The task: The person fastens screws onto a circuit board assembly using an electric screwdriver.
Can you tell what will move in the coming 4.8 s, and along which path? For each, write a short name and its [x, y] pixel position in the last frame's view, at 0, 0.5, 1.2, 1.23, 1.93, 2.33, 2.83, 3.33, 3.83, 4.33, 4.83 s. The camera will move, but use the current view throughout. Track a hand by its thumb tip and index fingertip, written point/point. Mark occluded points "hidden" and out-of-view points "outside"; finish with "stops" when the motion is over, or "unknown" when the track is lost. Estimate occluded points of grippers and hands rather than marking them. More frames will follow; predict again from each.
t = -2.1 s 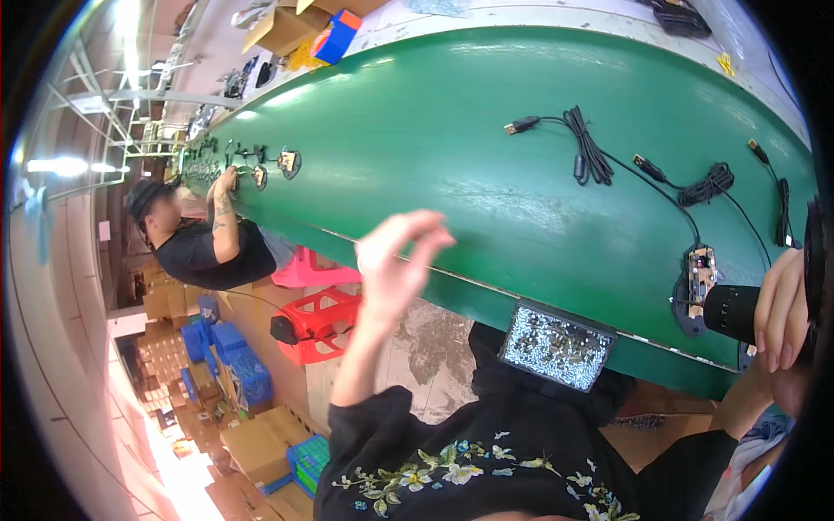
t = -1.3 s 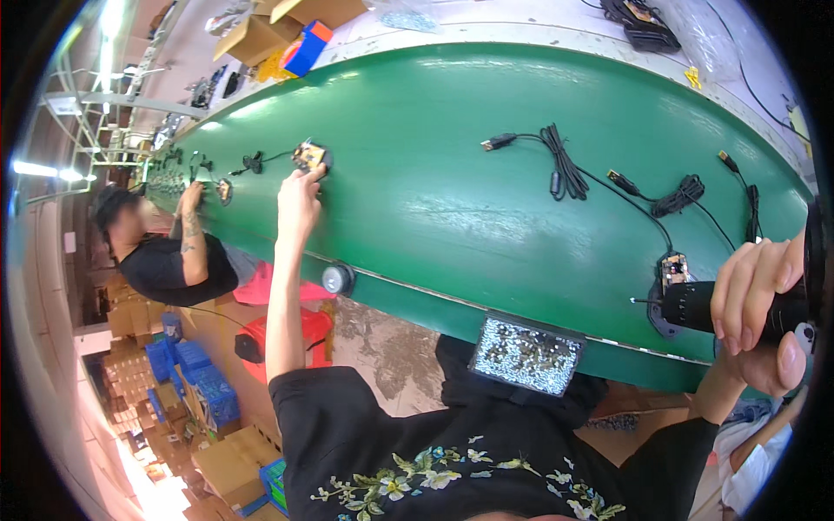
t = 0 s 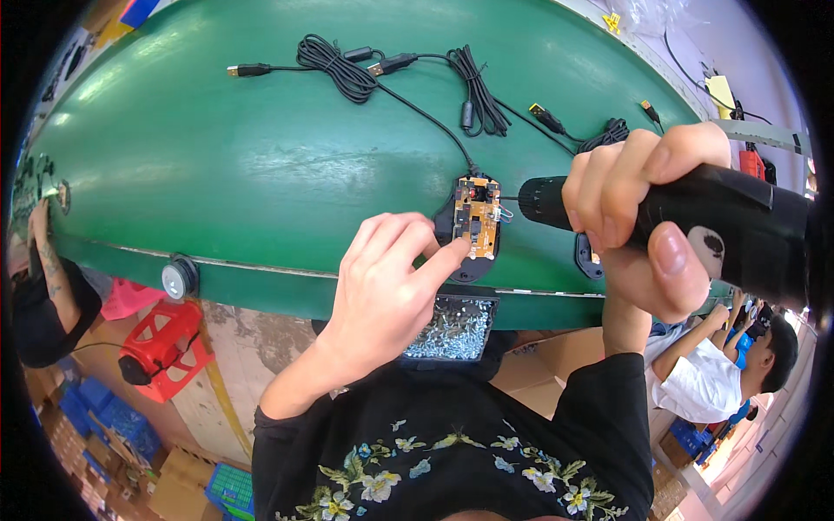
black electric screwdriver: [671, 221] [694, 242] [659, 339] [659, 340] [651, 345] [665, 275] [663, 246] [693, 278] [680, 342] [681, 352] [684, 356]
corded mouse base with circuit board: [476, 221] [499, 226] [512, 230] [512, 231] [512, 230] [514, 230] [521, 227] [531, 231] [567, 251] stops
left hand: [443, 269]/[464, 242] [442, 266]/[483, 234] [475, 289]/[509, 256] [476, 289]/[510, 257] [478, 290]/[511, 260] [472, 283]/[498, 255] [479, 281]/[516, 241] [473, 270]/[518, 235] [502, 298]/[525, 277] [494, 309]/[518, 289] [491, 317]/[510, 294]
right hand: [673, 246]/[663, 149] [725, 318]/[748, 182] [684, 458]/[745, 378] [684, 458]/[746, 379] [652, 471]/[707, 393] [688, 383]/[737, 265] [672, 307]/[683, 210] [729, 383]/[776, 289] [708, 449]/[759, 388] [693, 457]/[747, 397] [696, 445]/[740, 387]

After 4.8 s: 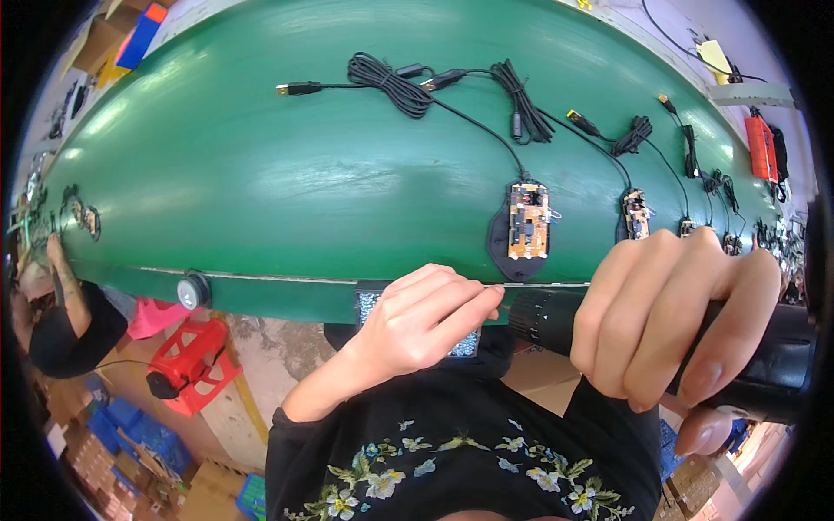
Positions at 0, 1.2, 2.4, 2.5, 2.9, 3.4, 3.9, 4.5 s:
black electric screwdriver: [665, 339] [626, 262] [674, 263] [678, 247] [629, 170] [593, 150] [641, 176] [626, 147]
corded mouse base with circuit board: [92, 221] [92, 221] [422, 200] [438, 201] [451, 204] stops
left hand: [480, 312]/[494, 286] [118, 195]/[102, 195] [414, 253]/[441, 219] [427, 261]/[458, 227] [402, 306]/[414, 263] [398, 335]/[403, 320] [426, 326]/[430, 314] [453, 297]/[448, 279]
right hand: [690, 448]/[735, 376] [705, 302]/[701, 198] [726, 341]/[740, 196] [713, 315]/[724, 168] [630, 171]/[584, 26] [554, 150]/[546, 66] [705, 230]/[673, 78] [657, 171]/[616, 69]

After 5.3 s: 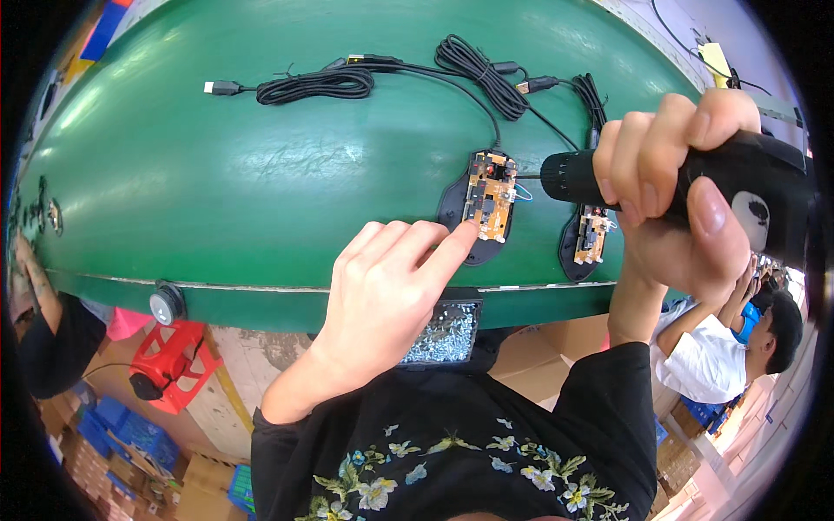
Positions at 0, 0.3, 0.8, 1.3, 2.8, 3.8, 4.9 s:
black electric screwdriver: [684, 186] [697, 199] [698, 349] [658, 384] [705, 206] [666, 379] [720, 300]
corded mouse base with circuit board: [486, 202] [496, 204] [519, 217] [587, 244] stops
left hand: [428, 260]/[471, 224] [438, 260]/[484, 214] [462, 267]/[512, 232] [451, 287]/[483, 257] [382, 337]/[371, 320] [448, 305]/[474, 291] outside
right hand: [720, 226]/[708, 128] [689, 230]/[686, 136] unknown

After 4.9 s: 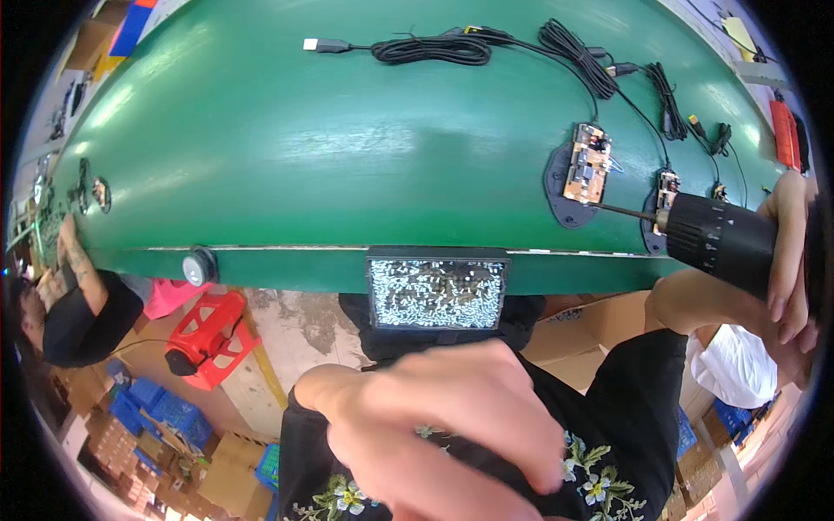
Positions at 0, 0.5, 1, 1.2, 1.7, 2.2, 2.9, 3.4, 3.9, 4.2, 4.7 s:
black electric screwdriver: [756, 254] [761, 253] [769, 252] [741, 229] [761, 266] [749, 208] [694, 132] [722, 277] [661, 338] [652, 349] [681, 191]
corded mouse base with circuit board: [102, 194] [102, 194] [111, 194] [113, 187] [301, 139] [471, 176] [493, 179] stops
left hand: outside outside [117, 190]/[108, 189] [124, 183]/[111, 179] [313, 201]/[314, 157] [447, 260]/[481, 217] [406, 302]/[400, 286] [448, 298]/[448, 284] [479, 272]/[492, 244] [478, 277]/[489, 249] [409, 294]/[398, 277]

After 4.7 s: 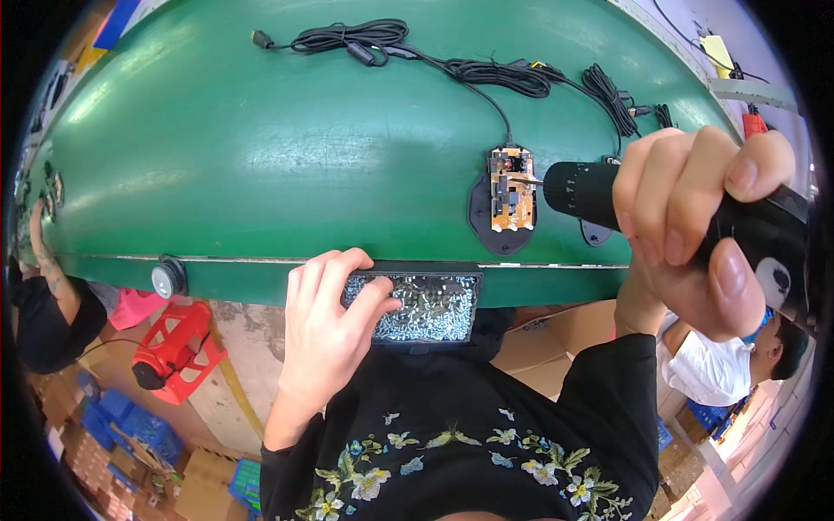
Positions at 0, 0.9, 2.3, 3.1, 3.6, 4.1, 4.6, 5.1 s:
black electric screwdriver: [684, 221] [666, 184] [655, 353] [661, 362] [688, 330] [703, 211] [742, 192] [786, 206]
corded mouse base with circuit board: [57, 188] [57, 188] [57, 188] [57, 188] [57, 188] [57, 188] [106, 172] [110, 133]
left hand: [394, 305]/[385, 287] [404, 310]/[397, 297] [472, 298]/[479, 275] [463, 314]/[486, 292] [440, 296]/[436, 280] [287, 196]/[283, 199] [100, 148]/[80, 155] [144, 147]/[127, 132]
right hand: [721, 310]/[758, 189] [721, 246]/[728, 140] [653, 477]/[712, 452] [643, 478]/[671, 448] [652, 432]/[721, 323] [798, 274]/[737, 86] [800, 291]/[748, 64] unknown

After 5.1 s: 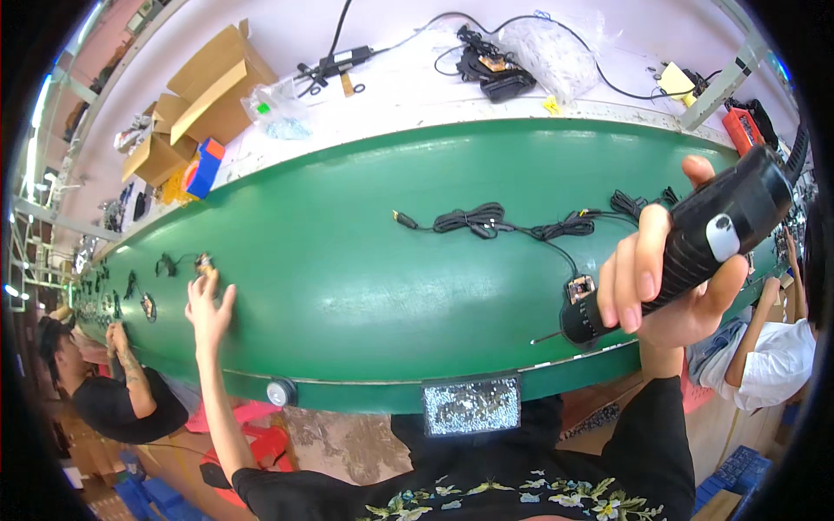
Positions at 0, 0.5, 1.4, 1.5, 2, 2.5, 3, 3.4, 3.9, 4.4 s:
black electric screwdriver: [684, 247] [666, 265] [596, 272] [595, 269] [634, 351] [621, 380] [603, 371] [586, 302] [586, 282] [615, 307]
corded mouse base with circuit board: [205, 268] [447, 299] [504, 324] stops
left hand: [234, 287]/[215, 270] [482, 356]/[474, 317] [469, 409]/[466, 397] [468, 411]/[467, 399] [498, 397]/[497, 382] [527, 393]/[515, 381] [509, 402]/[497, 376] [454, 407]/[448, 393] [467, 412]/[463, 403] [486, 406]/[491, 393]
right hand: [760, 266]/[688, 132] [739, 266]/[662, 134] [555, 274]/[556, 220] [560, 273]/[555, 217] [713, 404]/[693, 366] [662, 458]/[670, 396] [632, 453]/[636, 376] [619, 327]/[597, 246] [577, 301]/[570, 246] [662, 355]/[638, 238]

